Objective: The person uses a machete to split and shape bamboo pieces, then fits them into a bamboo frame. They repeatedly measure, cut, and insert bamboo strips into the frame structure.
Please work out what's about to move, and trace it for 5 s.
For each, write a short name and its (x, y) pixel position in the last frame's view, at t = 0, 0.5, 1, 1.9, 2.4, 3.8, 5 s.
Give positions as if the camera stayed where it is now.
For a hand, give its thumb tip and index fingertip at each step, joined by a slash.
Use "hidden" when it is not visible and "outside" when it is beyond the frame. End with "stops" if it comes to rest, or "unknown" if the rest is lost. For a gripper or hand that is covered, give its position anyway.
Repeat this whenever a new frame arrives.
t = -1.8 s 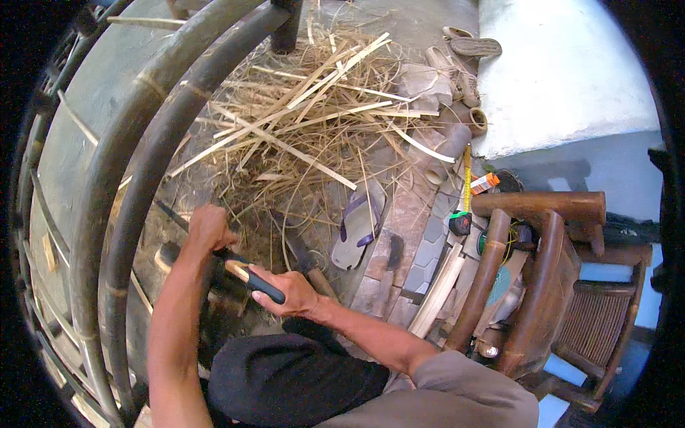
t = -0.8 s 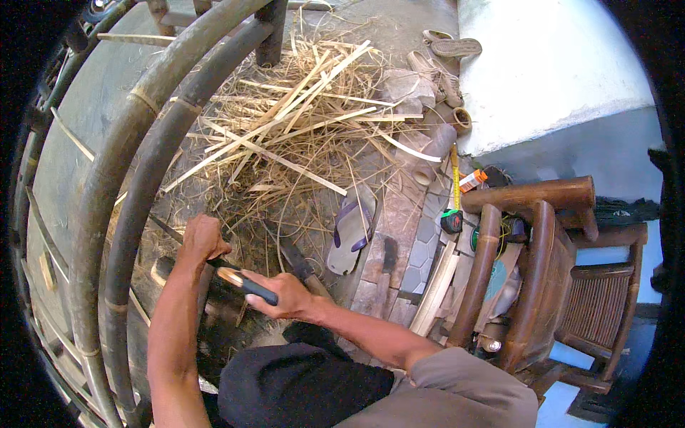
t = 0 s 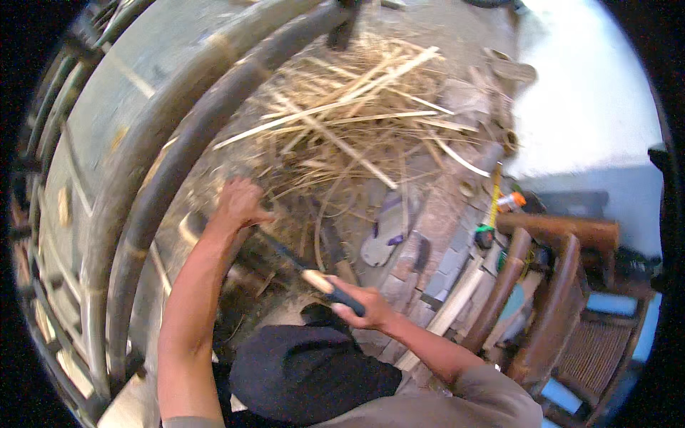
hand saw with blue blade: (294, 260) (292, 261) (291, 257) (271, 237) (297, 231) (274, 204) (274, 204)
long dark bamboo pole: (205, 284) (169, 346) (165, 368) (178, 333) (178, 333) (174, 358) (185, 382)
left hand: (269, 218)/(251, 201) (262, 218)/(247, 211) (268, 216)/(249, 206) (292, 125)/(290, 131) (139, 300)/(135, 295) (210, 369)/(216, 363) outside/(152, 407)
right hand: (336, 309)/(330, 275) (334, 304)/(331, 270) (329, 296)/(326, 265) (308, 288)/(309, 253) (324, 256)/(317, 229) (224, 282)/(183, 274) (274, 276)/(242, 270)

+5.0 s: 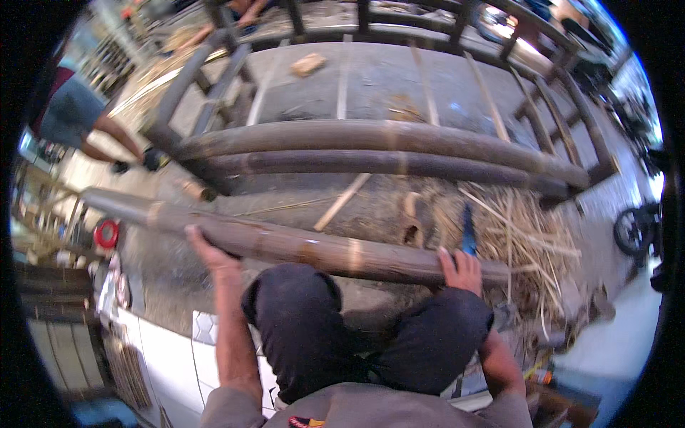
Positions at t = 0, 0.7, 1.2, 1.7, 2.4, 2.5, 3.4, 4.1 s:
long dark bamboo pole: (300, 248) (295, 187) (292, 86) (353, 233) (364, 238) stops
long thin bamboo strip: (278, 205) (278, 205) (278, 205) (278, 205) (244, 214) (246, 215) (231, 213) (331, 204)
right hand: (446, 273)/(444, 250) (420, 268)/(429, 246) (442, 277)/(447, 262) (442, 328)/(446, 319) (474, 321)/(477, 313) (490, 305)/(493, 293) (275, 213)/(280, 179) (443, 200)/(459, 202)

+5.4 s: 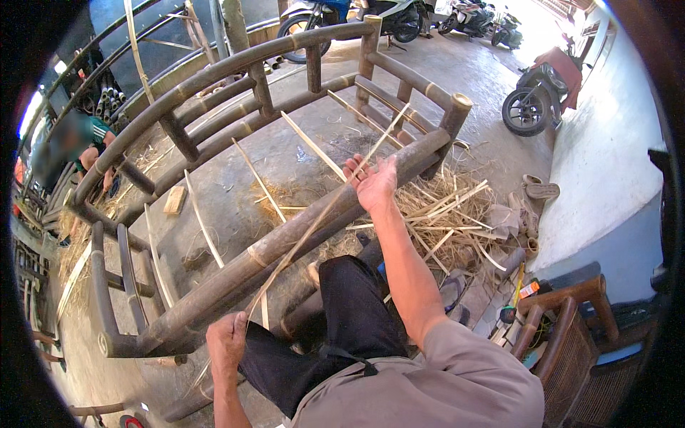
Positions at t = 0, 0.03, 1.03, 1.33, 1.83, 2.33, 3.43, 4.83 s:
long thin bamboo strip: (305, 238) (305, 238) (316, 235) (317, 244) (312, 238) (296, 212) (292, 204) (292, 204)
short flat pale bamboo strip: (381, 221) (381, 221) (381, 221) (381, 221) (381, 221) (381, 221) (381, 221) (386, 170)
left hand: (243, 313)/(239, 319) (244, 314)/(240, 320) (260, 280)/(259, 265) (264, 283)/(263, 268) (262, 258)/(263, 246) (253, 223)/(253, 220) (238, 250)/(220, 234) (241, 241)/(221, 231)
right hand: (397, 156)/(367, 154) (393, 156)/(366, 156) (388, 150)/(383, 151) (391, 150)/(388, 151) (397, 144)/(396, 144) (361, 146)/(375, 140) (370, 240)/(372, 233) (401, 195)/(398, 183)

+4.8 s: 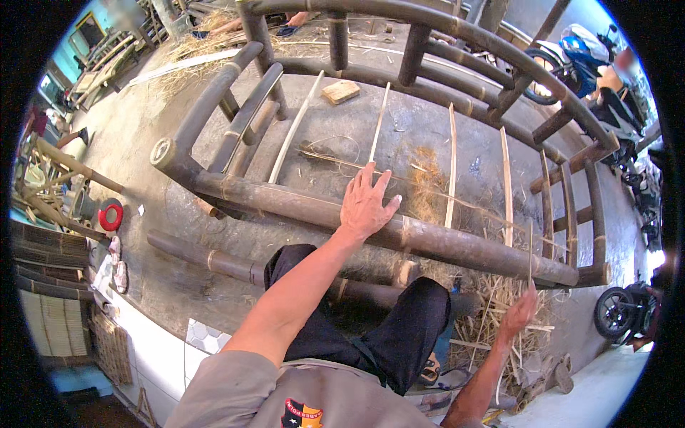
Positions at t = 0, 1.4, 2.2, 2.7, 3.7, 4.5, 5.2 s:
long thin bamboo strip: (428, 189) (442, 196) (434, 193) (437, 192) (427, 192) (423, 190) (425, 177)
short flat pale bamboo strip: (530, 262) (297, 141) (290, 149) (292, 151) (293, 151) (292, 151) (290, 147)
left hand: (396, 197)/(386, 171) (330, 151)/(333, 156) (326, 158)/(328, 158) (329, 159)/(330, 159) (321, 162)/(327, 159) (321, 159)/(325, 159) (327, 154)/(329, 154)
right hand: (522, 293)/(529, 283) (371, 168)/(373, 161) (369, 173)/(370, 166) (370, 174)/(369, 166) (368, 174)/(369, 168) (367, 174)/(371, 169) (373, 171)/(377, 165)

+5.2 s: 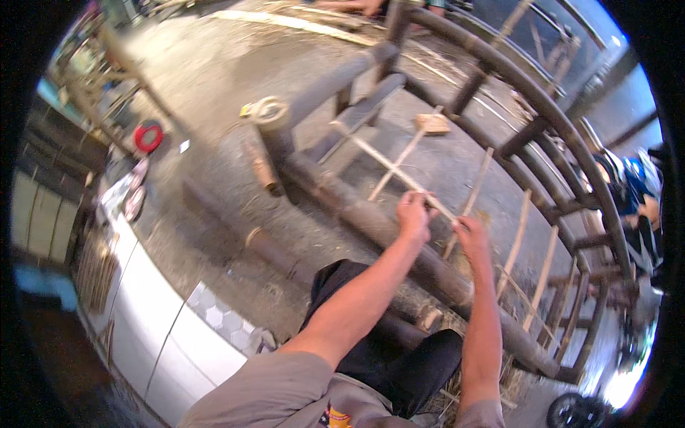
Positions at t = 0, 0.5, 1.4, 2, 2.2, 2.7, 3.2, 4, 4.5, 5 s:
long thin bamboo strip: (471, 235) (454, 255) (452, 299) (332, 271) (327, 275) (304, 258) stops
short flat pale bamboo strip: (394, 169) (371, 195) (290, 204) (239, 214) (236, 215) (225, 205) stops
left hand: (422, 191)/(424, 192) (379, 197)/(390, 198) (264, 197)/(274, 191) (239, 211)/(242, 211) (238, 212)/(241, 213) (232, 204)/(235, 204) (232, 202)/(234, 203) (231, 202)/(232, 204) stops
right hand: (453, 224)/(456, 219) (431, 243)/(433, 237) (495, 330)/(507, 317) (399, 317)/(400, 310) (377, 310)/(378, 305) (349, 299)/(352, 297) (347, 297)/(353, 292) (344, 298)/(350, 294) stops

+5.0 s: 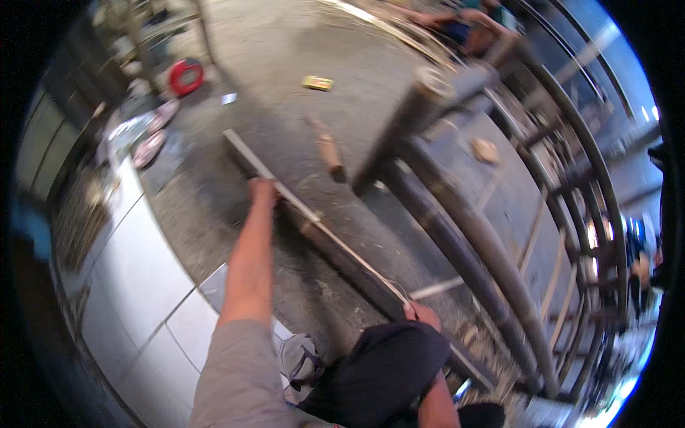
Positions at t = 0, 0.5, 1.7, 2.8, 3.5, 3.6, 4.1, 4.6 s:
hand saw with blue blade: hidden (459, 392) (459, 392) (459, 392) (433, 389) (434, 391) (462, 402) (452, 406)
long dark bamboo pole: (337, 257) (337, 257) (337, 257) (337, 257) (382, 300) (382, 303) (360, 288) (375, 296)
long thin bamboo strip: (359, 260) (384, 302) (397, 312) (415, 316) (416, 313) (418, 316) (398, 297) (408, 304)
short flat pale bamboo strip: (270, 177) (264, 176) hidden (296, 190) stops
left hand: (272, 177)/(269, 178) (251, 166)/(248, 169) (382, 187)/(376, 178) (421, 352)/(453, 347) (407, 338)/(441, 330) stops
right hand: (407, 305)/(407, 303) (386, 299)/(389, 295) (357, 299)/(374, 275) (376, 368)/(377, 359) (397, 420)/(402, 418) (400, 423)/(403, 420) outside outside

